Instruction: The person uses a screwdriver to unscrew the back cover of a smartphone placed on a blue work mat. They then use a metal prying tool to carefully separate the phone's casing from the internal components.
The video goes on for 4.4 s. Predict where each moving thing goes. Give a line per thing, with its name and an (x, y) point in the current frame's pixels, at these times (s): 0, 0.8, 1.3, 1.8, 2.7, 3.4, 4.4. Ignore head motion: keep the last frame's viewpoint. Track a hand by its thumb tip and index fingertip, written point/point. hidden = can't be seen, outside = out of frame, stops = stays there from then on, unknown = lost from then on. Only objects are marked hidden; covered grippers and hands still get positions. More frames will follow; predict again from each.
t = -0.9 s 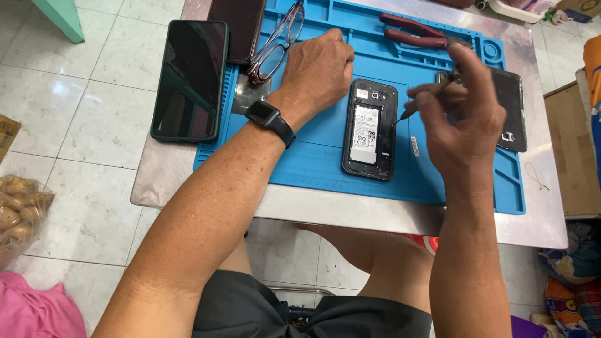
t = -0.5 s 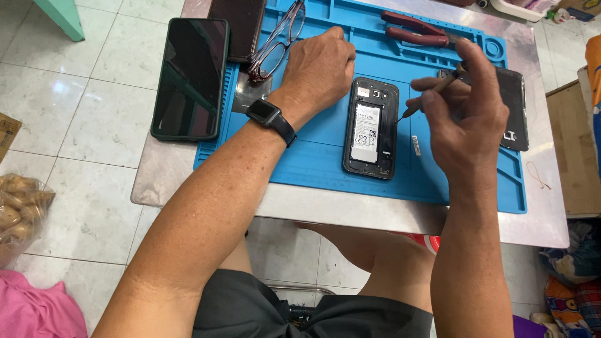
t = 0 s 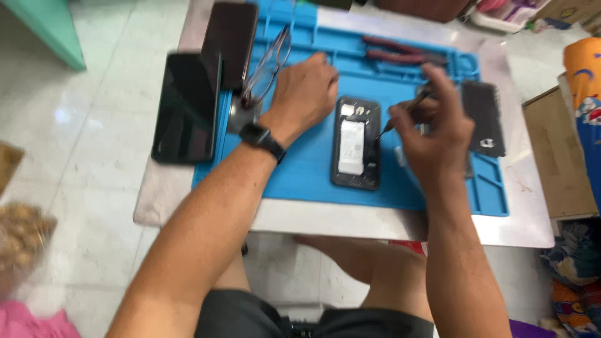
thin metal precision screwdriver: (406, 110) (410, 103) (413, 107) (412, 106) (411, 107) (413, 109) (392, 117)
left hand: (328, 79)/(320, 95) (331, 97)/(331, 97) (331, 97)/(333, 97) (331, 91)/(333, 92) (331, 94)/(333, 95) stops
right hand: (394, 107)/(426, 69) (390, 112)/(415, 70) (397, 113)/(423, 71) (397, 109)/(426, 67) (394, 113)/(422, 70) (394, 113)/(424, 70) (379, 119)/(378, 112)

